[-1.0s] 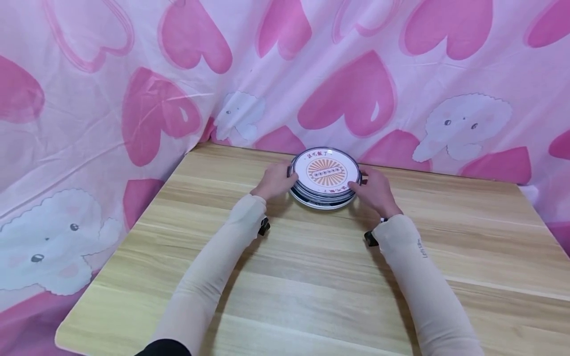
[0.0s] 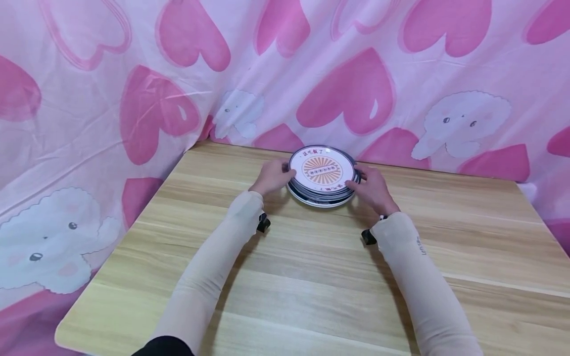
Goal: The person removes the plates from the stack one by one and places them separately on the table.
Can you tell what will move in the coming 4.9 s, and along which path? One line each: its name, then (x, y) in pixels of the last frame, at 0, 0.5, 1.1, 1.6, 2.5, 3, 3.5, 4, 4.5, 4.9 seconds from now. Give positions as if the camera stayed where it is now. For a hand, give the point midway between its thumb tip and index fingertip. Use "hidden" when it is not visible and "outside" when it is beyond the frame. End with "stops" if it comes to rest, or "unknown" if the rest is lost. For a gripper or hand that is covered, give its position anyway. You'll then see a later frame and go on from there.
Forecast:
small white plate with orange sunburst: (322, 170) (320, 170) (314, 169) (307, 168) (286, 165) (271, 160) (249, 162) (245, 164) stops
left hand: (295, 167) (293, 168) (285, 161) (280, 162) (257, 161) (242, 159) (221, 163) (218, 165) stops

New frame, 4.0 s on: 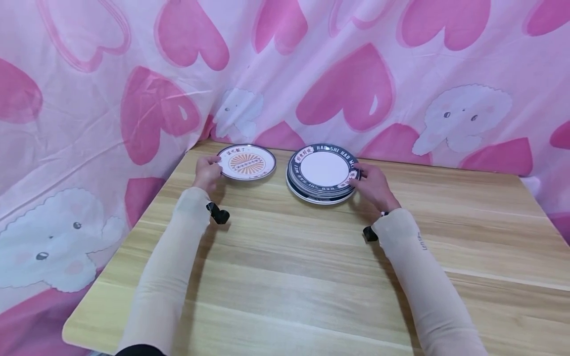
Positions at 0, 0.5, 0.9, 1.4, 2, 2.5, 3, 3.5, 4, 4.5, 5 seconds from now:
plate with dark lettered rim: (324, 168) (324, 168) (324, 168) (324, 168) (324, 168) (324, 168) (324, 168) (324, 168) (325, 167) (328, 167) (337, 168)
left hand: (218, 164) (218, 166) (215, 164) (214, 158) (228, 149) (268, 160) (290, 164) (289, 165) (292, 167) stops
right hand: (355, 172) (355, 172) (354, 172) (355, 171) (356, 170) (355, 170) (355, 169) (356, 169) (355, 168) (359, 167) (368, 166)

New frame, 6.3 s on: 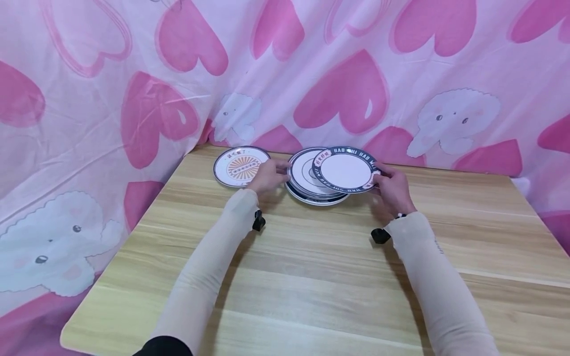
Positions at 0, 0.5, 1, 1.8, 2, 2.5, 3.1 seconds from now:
plate with dark lettered rim: (346, 170) (352, 169) (366, 167) (392, 173) (393, 176) (391, 179) (387, 181)
right hand: (380, 170) (385, 169) (401, 167) (425, 177) (426, 179) (422, 183) (417, 186)

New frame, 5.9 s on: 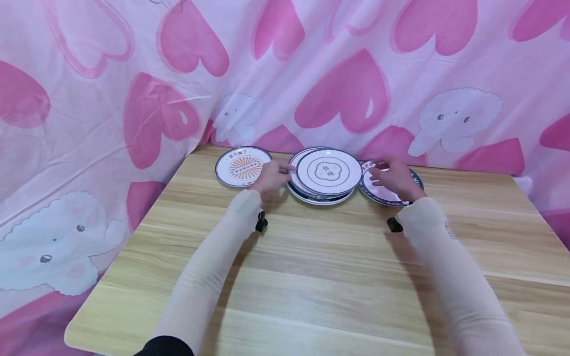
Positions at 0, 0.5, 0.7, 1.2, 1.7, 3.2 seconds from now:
white plate with black flower outline: (329, 171) (330, 170) (332, 170) (333, 171) (337, 171) (357, 168)
right hand: (373, 165) (362, 169) (360, 170) (361, 170) (366, 170) (390, 169)

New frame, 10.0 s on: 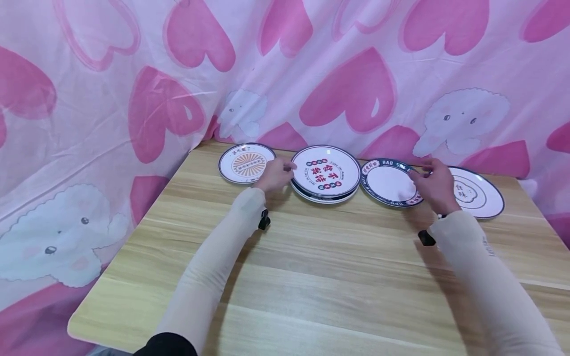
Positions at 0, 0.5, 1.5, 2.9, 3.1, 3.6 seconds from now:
white plate with red characters: (325, 170) (325, 170) (324, 170) (313, 172) (310, 171) (295, 178)
left hand: (296, 170) (296, 170) (295, 169) (285, 167) (282, 168) (265, 175)
right hand: (420, 164) (385, 167) (360, 175) (355, 178) stops

